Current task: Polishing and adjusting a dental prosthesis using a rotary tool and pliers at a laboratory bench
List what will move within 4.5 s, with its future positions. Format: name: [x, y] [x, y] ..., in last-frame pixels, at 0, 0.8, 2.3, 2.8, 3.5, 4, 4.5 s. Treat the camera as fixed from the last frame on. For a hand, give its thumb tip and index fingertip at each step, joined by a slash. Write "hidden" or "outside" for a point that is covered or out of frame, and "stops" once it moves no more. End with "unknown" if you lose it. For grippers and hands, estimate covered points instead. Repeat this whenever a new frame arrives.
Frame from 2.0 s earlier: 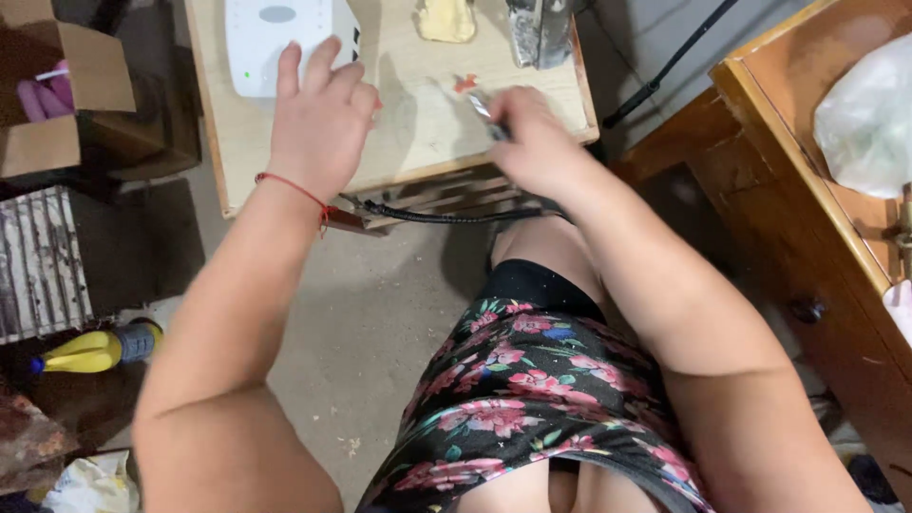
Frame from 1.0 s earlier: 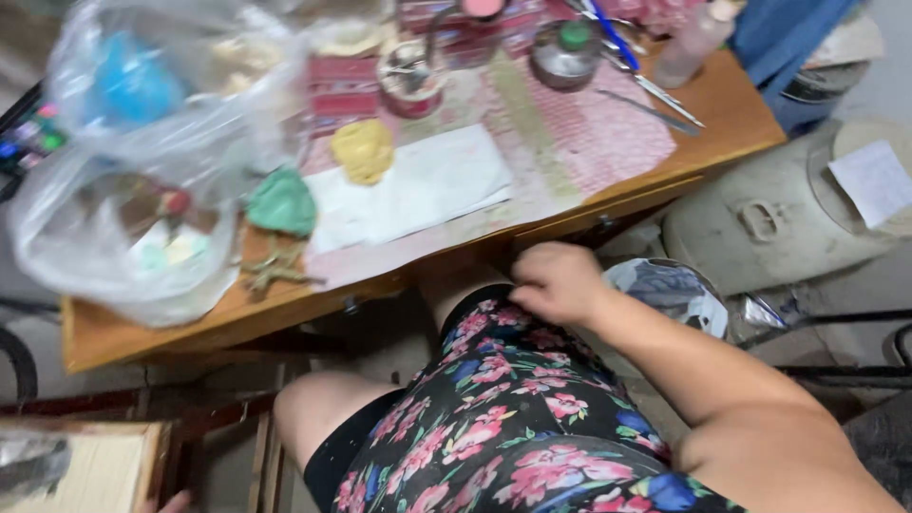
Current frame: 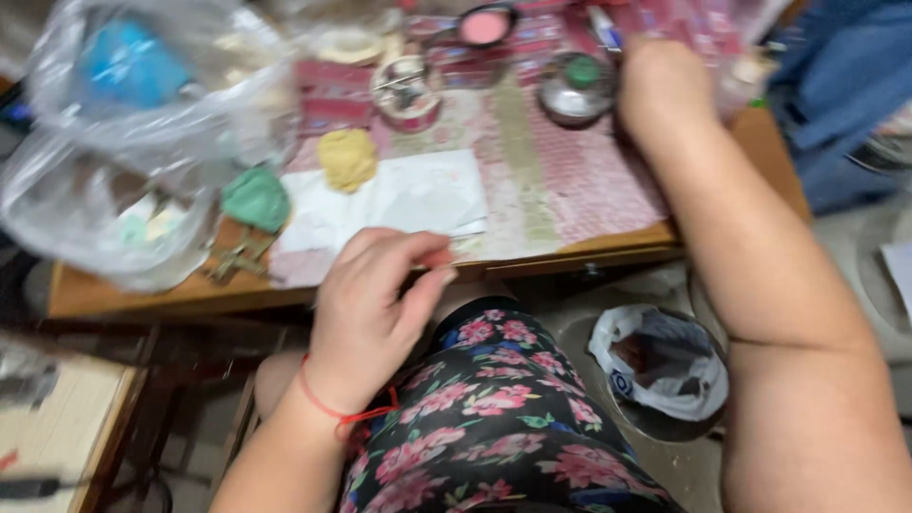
small pink partial denture: [435, 262] [421, 262] [406, 260] [392, 277] [351, 295] [378, 285] hidden
metal pliers: hidden [616, 47] [441, 282] [445, 292] [484, 282] [519, 225] [515, 192]
left hand: [452, 270]/[445, 246] [423, 265]/[425, 241] [412, 273]/[407, 243] [421, 293]/[411, 252] [367, 294]/[378, 281] [393, 295]/[376, 277] [434, 212]/[423, 188]
right hand: [642, 69]/[632, 66] [637, 80]/[659, 51] [464, 299]/[428, 277] [470, 291]/[453, 302] [496, 300]/[475, 317] [537, 243]/[511, 249] [541, 206]/[535, 216]

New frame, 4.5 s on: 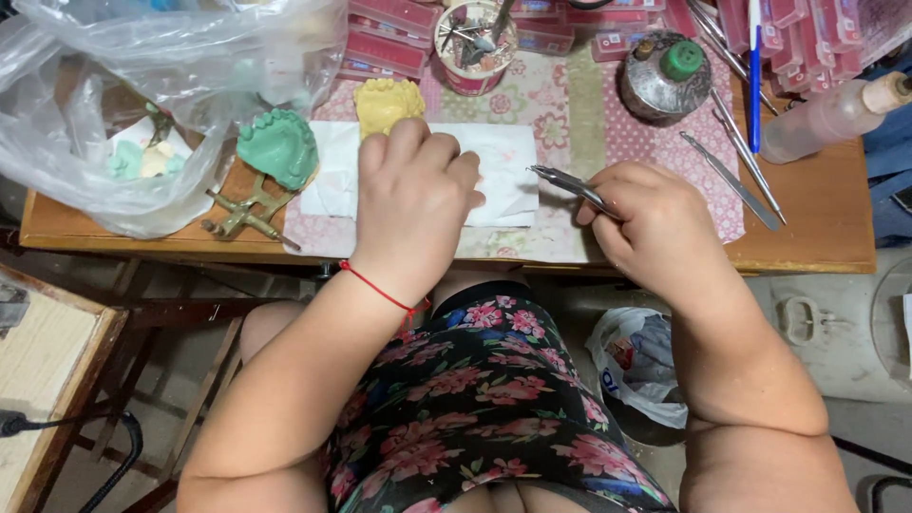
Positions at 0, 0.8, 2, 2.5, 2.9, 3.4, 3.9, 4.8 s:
metal pliers: [577, 190] [652, 158] [658, 173] stops
left hand: [478, 195]/[471, 166] [511, 203]/[511, 209] [400, 110]/[402, 123] [401, 119]/[399, 122] [406, 132]/[403, 130] [406, 128]/[400, 132] [410, 140]/[410, 131] [404, 157]/[400, 138]
right hand: [599, 208]/[590, 218] [642, 177]/[673, 184] [446, 99]/[447, 104] [436, 131]/[422, 85] [441, 147]/[435, 104] [434, 154]/[434, 98] [436, 142]/[436, 96] [432, 143]/[436, 96]

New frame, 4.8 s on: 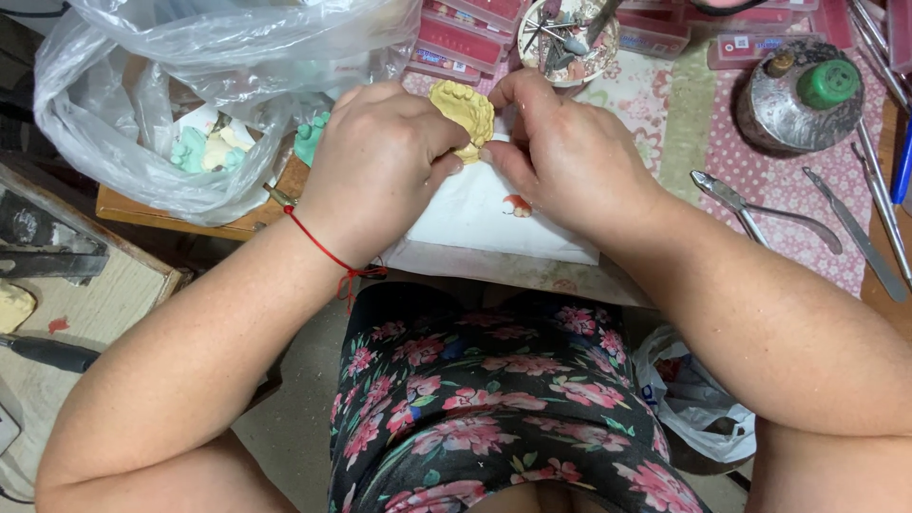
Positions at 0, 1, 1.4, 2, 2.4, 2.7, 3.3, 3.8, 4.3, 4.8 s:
small pink partial denture: [517, 205] [517, 205] [517, 205] [517, 205] [517, 205] [517, 205] [533, 200] [551, 233] [576, 277] [574, 305]
left hand: [460, 166]/[458, 145] [458, 167]/[457, 135] [459, 166]/[461, 141] [459, 146]/[461, 135] [477, 146]/[474, 142] [523, 155]/[541, 172] [505, 210]/[498, 211] [513, 196]/[522, 195] [562, 265]/[577, 261] [523, 268]/[522, 300]
right hand: [494, 153]/[505, 100] [492, 152]/[505, 99] [492, 152]/[508, 97] [492, 149]/[508, 97] [527, 132]/[529, 77] [682, 164]/[691, 162] [708, 222]/[695, 205] [619, 238]/[605, 226] [575, 285]/[576, 276] [600, 309]/[591, 314]

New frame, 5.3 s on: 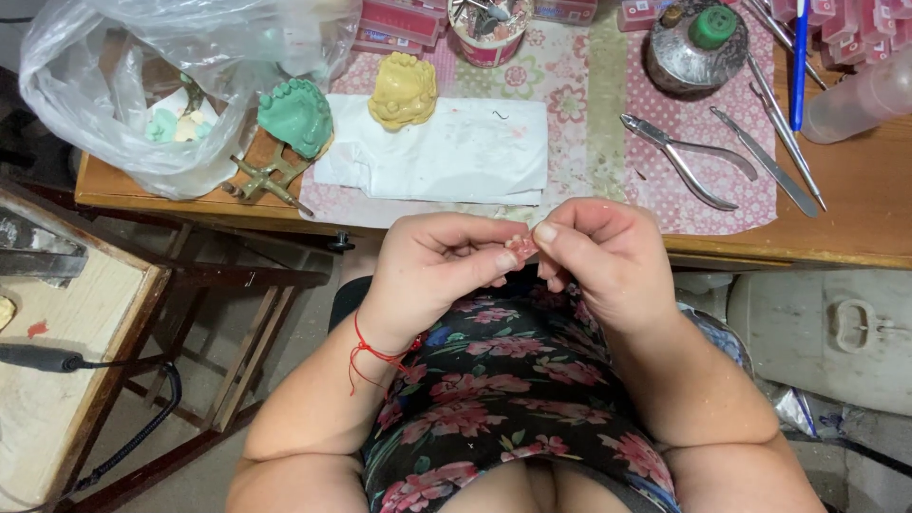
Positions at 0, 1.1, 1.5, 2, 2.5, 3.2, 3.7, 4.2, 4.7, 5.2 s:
rotary tool handpiece with purple bur: [37, 358] [37, 358] [37, 358] [37, 358] [37, 358] outside [79, 330] [128, 347] [145, 338] [151, 336]
small pink partial denture: [520, 247] [517, 248] [515, 251] [452, 251] hidden hidden [86, 373] [108, 395] [128, 381] [132, 376]
left hand: [517, 259]/[523, 226] [507, 239]/[517, 227] [492, 234]/[506, 224] [447, 250]/[451, 230] [194, 329]/[203, 332] [44, 398]/[42, 389] [61, 393]/[69, 387] [48, 410]/[83, 419] [75, 395]/[105, 411] [79, 389]/[106, 405]
right hand: [541, 231]/[541, 254] [525, 238]/[522, 252] [562, 209]/[560, 245] [614, 214]/[598, 209] [357, 330]/[329, 318] [48, 357]/[7, 321] [100, 349]/[90, 340] [114, 396]/[165, 348] [135, 382]/[177, 323] [141, 378]/[180, 319]

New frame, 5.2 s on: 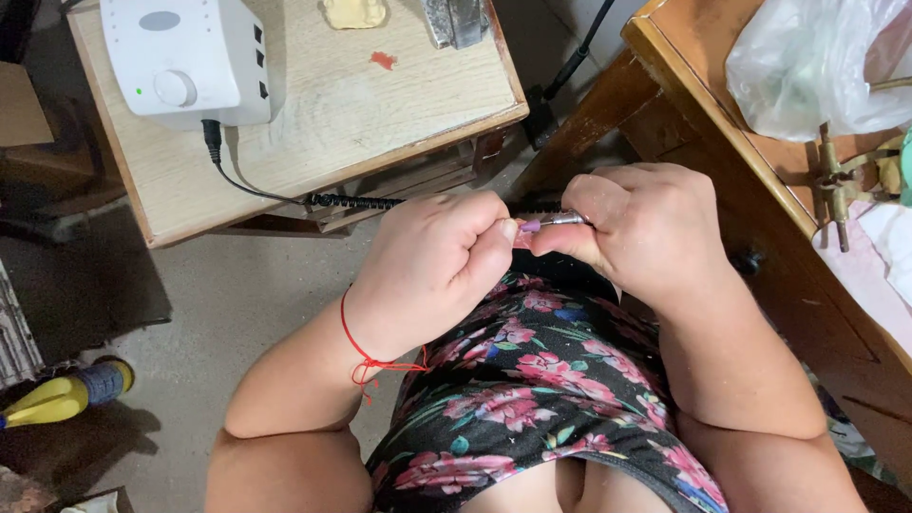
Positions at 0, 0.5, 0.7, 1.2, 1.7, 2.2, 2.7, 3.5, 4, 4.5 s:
rotary tool handpiece with purple bur: [573, 218] [573, 215] [580, 207] [579, 207] [570, 197] [581, 202] [601, 200] [732, 238] [779, 227] [787, 229]
small pink partial denture: [520, 235] [515, 230] [516, 228] [518, 227] [508, 219] [506, 219] [509, 215] [542, 231] [535, 236] [519, 254]
left hand: [506, 220]/[495, 247] [501, 221]/[484, 238] [503, 219]/[488, 242] [506, 218]/[493, 238] [495, 206]/[476, 228] [495, 206]/[477, 227] [498, 204]/[479, 222] [526, 241]/[534, 205] [525, 236]/[536, 224] [517, 248]/[514, 232]
right hand: [530, 245]/[577, 213] [526, 242]/[598, 217] [531, 244]/[599, 216] [526, 239]/[595, 217] [513, 229]/[593, 214] [511, 231]/[592, 212] [516, 232]/[602, 207] [554, 247]/[536, 228] [545, 232]/[559, 222] [524, 271]/[573, 244]

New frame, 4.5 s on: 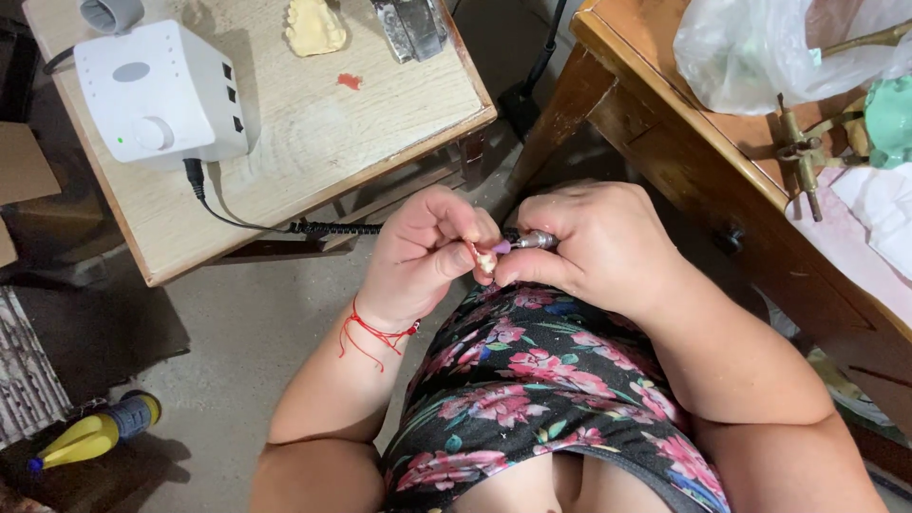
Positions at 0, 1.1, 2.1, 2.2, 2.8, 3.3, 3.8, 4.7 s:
rotary tool handpiece with purple bur: [536, 239] [530, 237] [532, 227] [543, 223] [527, 198] [550, 209] [595, 194] [589, 205]
small pink partial denture: [482, 258] [482, 249] [478, 226] [479, 222] [492, 248] [507, 222] [543, 207] [530, 209]
left hand: [478, 253]/[475, 236] [477, 241]/[477, 227] [473, 222]/[473, 210] [473, 223]/[472, 208] [487, 247]/[486, 227] [503, 226]/[507, 207] [528, 210]/[531, 192] [531, 219]/[535, 189]
right hand: [486, 274]/[537, 242] [480, 268]/[529, 241] [485, 243]/[539, 226] [493, 237]/[537, 225] [519, 221]/[515, 205] [518, 237]/[516, 218] [557, 212]/[554, 208] [538, 211]/[543, 210]

